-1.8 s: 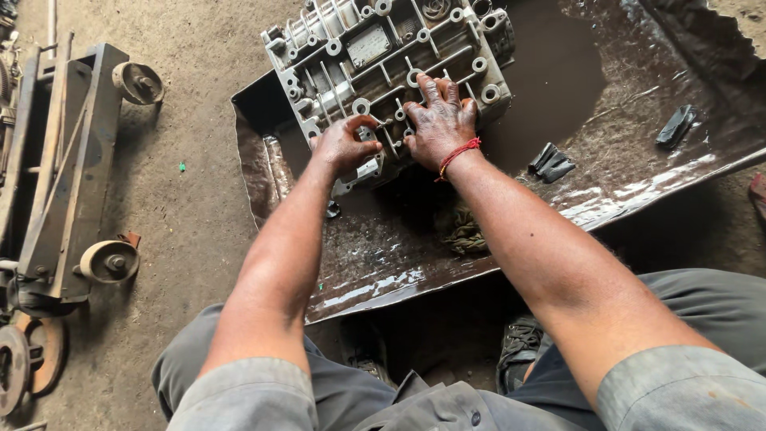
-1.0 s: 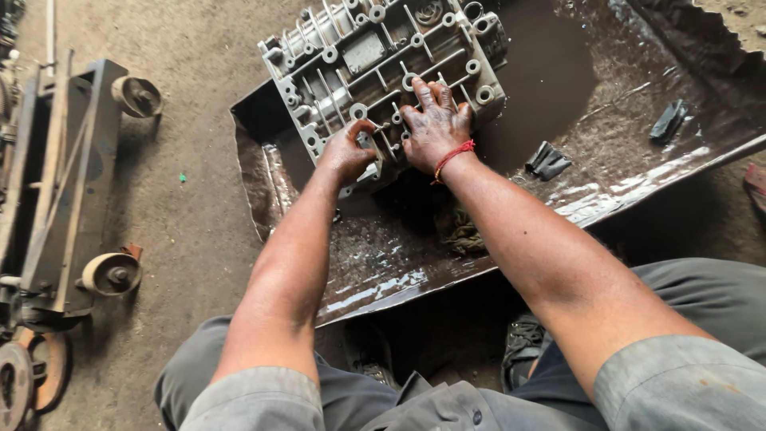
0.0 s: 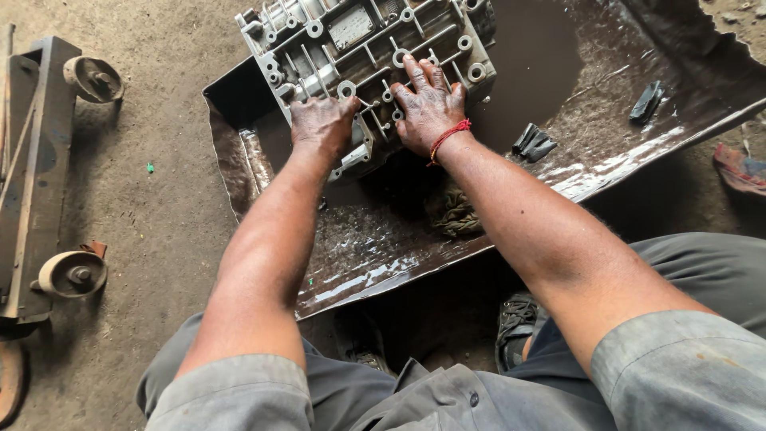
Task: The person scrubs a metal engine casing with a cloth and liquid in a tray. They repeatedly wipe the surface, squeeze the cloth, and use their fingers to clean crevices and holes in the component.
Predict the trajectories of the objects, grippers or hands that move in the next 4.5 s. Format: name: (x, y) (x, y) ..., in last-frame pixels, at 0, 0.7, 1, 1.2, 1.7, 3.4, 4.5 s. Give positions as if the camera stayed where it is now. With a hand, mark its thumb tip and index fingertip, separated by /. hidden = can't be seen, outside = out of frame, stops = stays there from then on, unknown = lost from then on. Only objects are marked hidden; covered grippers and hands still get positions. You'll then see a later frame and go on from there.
olive-green cleaning rag: (452, 208) (452, 208) (407, 224) (328, 232) (314, 205) (311, 212) (294, 160)
left hand: (333, 115)/(345, 108) (333, 184)/(330, 177) (364, 230)/(357, 206) (364, 214)/(354, 190) (314, 164)/(326, 152) (229, 90)/(253, 102) (318, 138)/(308, 140)
right hand: (402, 126)/(395, 91) (503, 177)/(513, 162) (407, 201)/(413, 192) (344, 185)/(346, 179) (360, 123)/(362, 109) (361, 191)/(351, 187) (365, 142)/(366, 122)

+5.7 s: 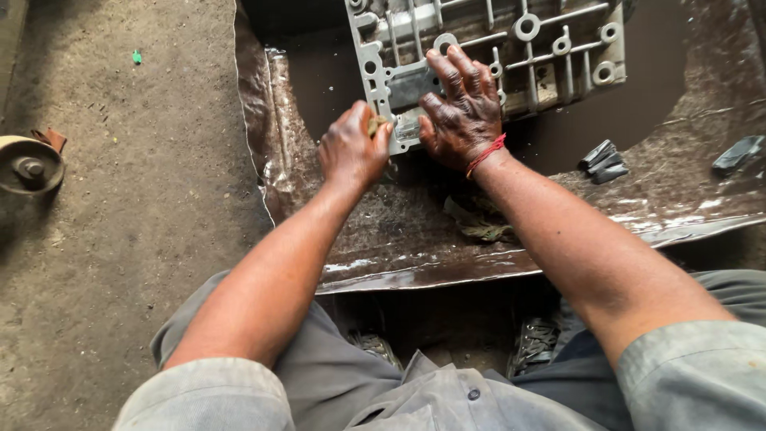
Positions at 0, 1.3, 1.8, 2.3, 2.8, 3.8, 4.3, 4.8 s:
olive-green cleaning rag: (377, 125) hidden (364, 89) (397, 121) (389, 125) (472, 83) (442, 98) (442, 90)
left hand: (386, 125)/(371, 124) (360, 101)/(359, 102) (353, 64)/(344, 58) (397, 173)/(401, 113) (395, 126)/(390, 117) (410, 192)/(402, 119) (405, 209)/(402, 132) (409, 208)/(407, 130)
right hand: (424, 121)/(431, 106) (428, 119)/(434, 106) (430, 120)/(437, 106) (430, 116)/(432, 93) (411, 124)/(422, 92) (470, 94)/(463, 55) (445, 107)/(426, 104) (449, 110)/(431, 95)

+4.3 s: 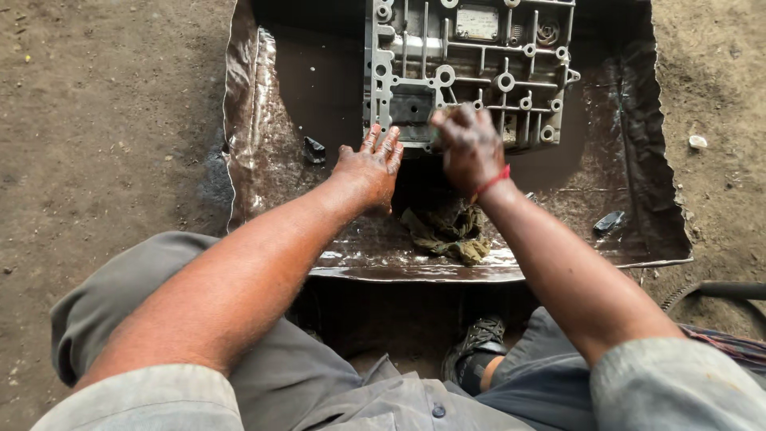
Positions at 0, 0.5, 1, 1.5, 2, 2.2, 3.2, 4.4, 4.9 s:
olive-green cleaning rag: (445, 123) (445, 117) (443, 125) (492, 91) (497, 96) (502, 103) (520, 134) (530, 118) (555, 105)
left hand: (387, 210)/(399, 142) (392, 210)/(404, 142) (396, 205)/(406, 139) (395, 212)/(405, 145) (398, 212)/(408, 143) (398, 212)/(407, 147) (401, 214)/(409, 145) stops
right hand: (445, 131)/(431, 124) (445, 135)/(434, 118) (445, 147)/(439, 125) (496, 97)/(503, 94) (502, 107)/(504, 100) (514, 117)/(506, 99) (528, 123)/(511, 103) (532, 128)/(523, 95) (587, 86)/(578, 70)

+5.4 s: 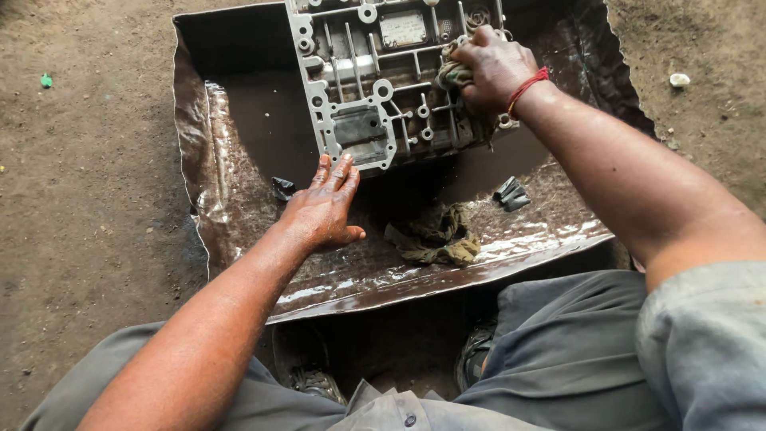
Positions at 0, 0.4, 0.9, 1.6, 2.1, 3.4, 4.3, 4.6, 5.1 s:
olive-green cleaning rag: (464, 87) (460, 84) (415, 122) (446, 93) (440, 132) (432, 157) (440, 246) stops
right hand: (467, 88)/(456, 55) (460, 94)/(460, 71) (424, 129)/(417, 107) (449, 99)/(450, 74) (451, 144)/(439, 131) (441, 143)/(438, 133) (493, 214)/(483, 193) (522, 229)/(513, 210) (426, 179)/(413, 158)

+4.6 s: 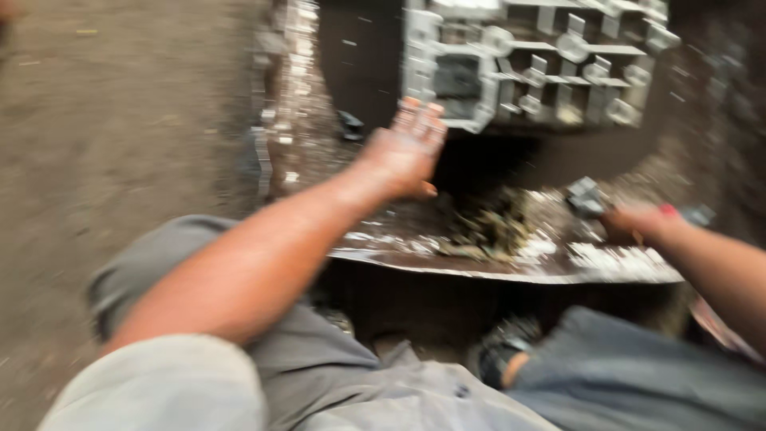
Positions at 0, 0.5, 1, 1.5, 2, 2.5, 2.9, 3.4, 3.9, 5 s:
small black sandpaper piece: (349, 125) (349, 125) (349, 125) (362, 83) (448, 38) (472, 66) (494, 70) (483, 71) (489, 69) (481, 86)
left hand: (428, 196)/(436, 119) (431, 177)/(446, 122) (349, 144)/(353, 129) (353, 99)/(347, 90) (436, 67)/(436, 55) (457, 80)/(463, 72) (475, 67)/(474, 59) (460, 57)/(454, 43) (473, 73)/(469, 46) (471, 90)/(470, 77)
right hand: (591, 235)/(585, 212) (518, 149)/(512, 123) (487, 151)/(495, 52) (493, 160)/(496, 58) (508, 60)/(512, 13) (484, 87)/(490, 69) (487, 66)/(498, 59) (498, 76)/(502, 70) (494, 84)/(507, 72) (465, 102)/(480, 83)

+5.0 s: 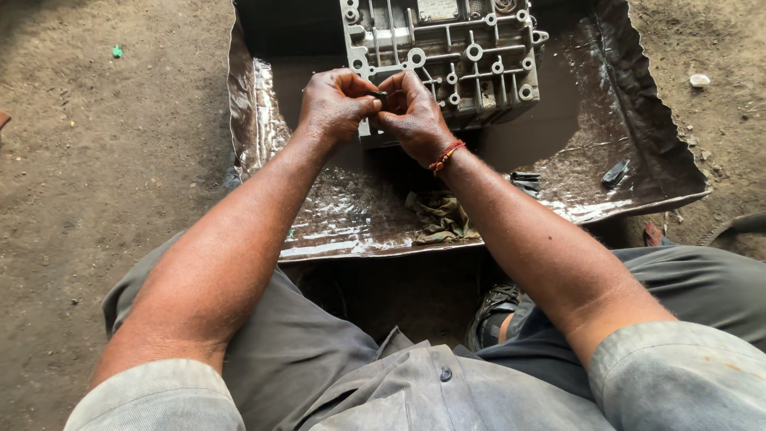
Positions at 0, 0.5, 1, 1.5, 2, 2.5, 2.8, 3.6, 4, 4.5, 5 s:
small black sandpaper piece: (378, 96) (382, 110) (371, 109) (372, 129) (375, 133) (374, 134) (391, 130) (406, 126) (402, 125) (401, 130) (404, 113)
left hand: (376, 103)/(372, 94) (374, 115)/(366, 113) (368, 111)/(359, 111) (366, 125)/(362, 120) (367, 129)/(363, 125) (362, 130)/(362, 126) (361, 118)/(357, 117) (377, 146)/(397, 122) (378, 154)/(401, 114) (369, 148)/(383, 115) (364, 175)/(367, 123)
right hand: (373, 113)/(381, 96) (374, 122)/(378, 112) (364, 127)/(379, 110) (376, 138)/(378, 127) (374, 145)/(382, 144) (377, 149)/(378, 136) (394, 138)/(396, 133) (408, 127)/(411, 127) (398, 133)/(406, 128) (401, 142)/(400, 128) (408, 120)/(403, 107)

